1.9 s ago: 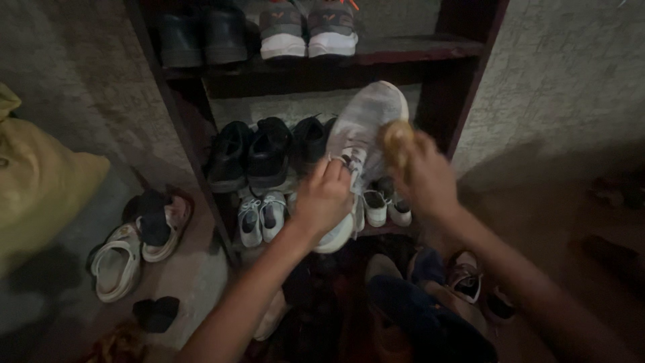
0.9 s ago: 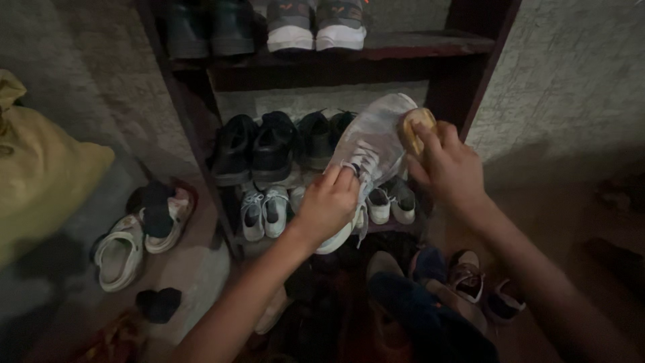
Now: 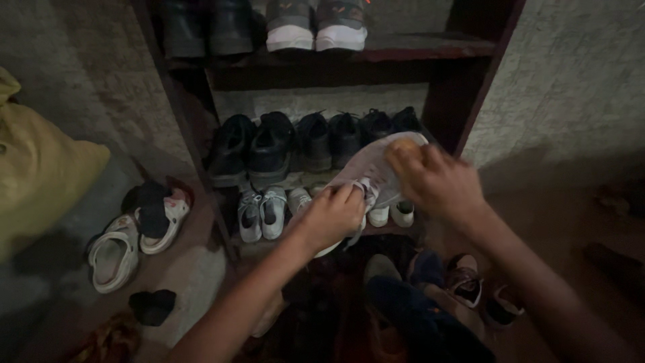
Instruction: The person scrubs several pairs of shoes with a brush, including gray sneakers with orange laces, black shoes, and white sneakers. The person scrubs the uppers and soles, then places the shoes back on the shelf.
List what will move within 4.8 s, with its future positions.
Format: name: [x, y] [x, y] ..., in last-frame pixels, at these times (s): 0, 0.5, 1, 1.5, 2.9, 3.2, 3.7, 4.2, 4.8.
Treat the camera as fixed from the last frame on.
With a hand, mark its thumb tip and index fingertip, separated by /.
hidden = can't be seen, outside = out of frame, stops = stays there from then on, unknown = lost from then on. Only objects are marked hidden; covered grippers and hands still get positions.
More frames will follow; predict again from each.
light gray sneaker with white sole: [367, 182] [368, 200] [394, 160] [408, 135] [420, 100] [404, 111] [400, 101] [370, 82] [354, 62]
wooden shoe brush: [405, 153] [411, 164] [431, 159] [452, 138] [438, 148] [427, 158] [418, 150] [437, 110] [381, 104]
left hand: [350, 209]/[349, 204] [352, 199]/[349, 186] [383, 153]/[380, 145] [383, 157]/[381, 139] [342, 97]/[346, 93] [355, 109]/[360, 83] [342, 97]/[327, 57] [331, 99]/[314, 81] [315, 87]/[304, 86]
right hand: [401, 176]/[395, 148] [413, 187]/[409, 144] [434, 135]/[404, 134] [460, 119]/[436, 107] [435, 128]/[437, 90] [420, 141]/[441, 86] [424, 126]/[425, 85] [410, 106]/[483, 62] [361, 118]/[415, 75]

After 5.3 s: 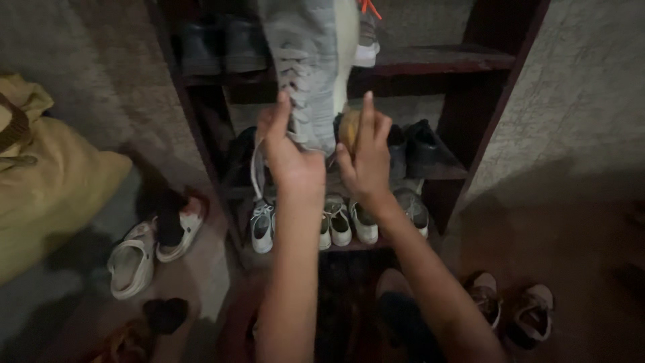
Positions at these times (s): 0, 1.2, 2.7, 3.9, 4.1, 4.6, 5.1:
light gray sneaker with white sole: [312, 76] [326, 78] [384, 105] [357, 121] [351, 117] [342, 120] [341, 124]
wooden shoe brush: [350, 131] [360, 126] [424, 110] [432, 96] [407, 126] [407, 117] [417, 112]
left hand: [283, 95]/[281, 106] [318, 111]/[308, 87] [384, 121]/[374, 98] [371, 147]/[357, 127] [366, 143]/[356, 127] [366, 153]/[370, 132] [368, 162]/[371, 139]
right hand: [337, 141]/[374, 92] [355, 144]/[374, 101] [414, 128]/[459, 75] [424, 122]/[443, 80] [401, 143]/[412, 107] [397, 137]/[412, 97] [407, 133]/[425, 89]

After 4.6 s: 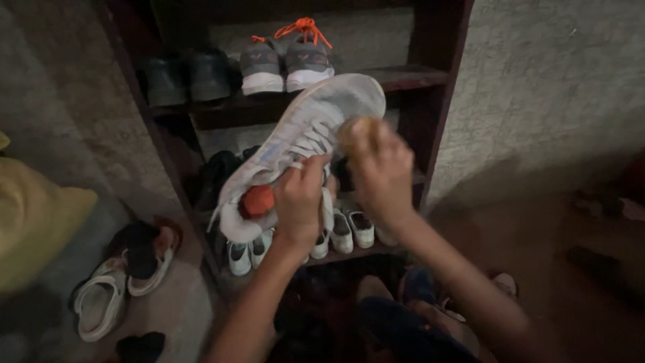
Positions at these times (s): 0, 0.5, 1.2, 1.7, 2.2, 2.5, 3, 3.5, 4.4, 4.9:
light gray sneaker with white sole: [299, 146] [299, 150] [300, 143] [301, 150] [301, 174] [310, 173] [320, 195] [366, 219] [327, 211] [353, 216]
wooden shoe brush: [360, 139] [369, 133] [363, 132] [353, 139] [354, 143] [334, 153] [360, 172] [299, 194] [330, 186] [316, 178]
left hand: [326, 175]/[327, 155] [328, 184]/[328, 162] [337, 180]/[344, 165] [338, 185]/[345, 177] [346, 201]/[346, 202] [342, 205]/[345, 202] [337, 224]/[343, 215] [353, 232]/[360, 229] [329, 241]/[340, 230] [362, 236]/[363, 234]
right hand: [354, 157]/[362, 121] [363, 153]/[373, 113] [363, 162]/[365, 120] [362, 166]/[349, 126] [361, 166]/[349, 131] [351, 181]/[330, 152] [363, 192]/[343, 160] [323, 218]/[296, 198] [337, 201]/[318, 174] [326, 196]/[314, 167]

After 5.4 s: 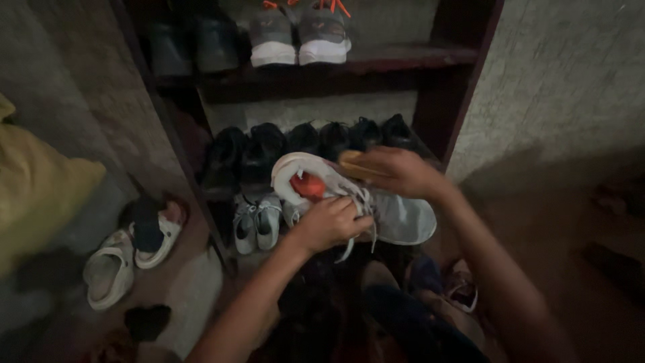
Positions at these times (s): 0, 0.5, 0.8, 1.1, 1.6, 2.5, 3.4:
light gray sneaker with white sole: [353, 199] [364, 207] [365, 198] [341, 193] [318, 200] [295, 206] [307, 213]
wooden shoe brush: [361, 165] [384, 175] [412, 175] [387, 174] [347, 191] [308, 180] [329, 192]
left hand: [360, 227]/[363, 220] [360, 219]/[369, 221] [341, 200]/[368, 186] [338, 210]/[327, 157] [292, 170]/[316, 171] [278, 137]/[277, 145] [287, 161]/[295, 156]
right hand: [370, 184]/[357, 156] [380, 185]/[372, 152] [411, 168]/[393, 170] [388, 170]/[379, 147] [345, 183]/[342, 158] [307, 198]/[319, 151] [319, 191]/[334, 140]

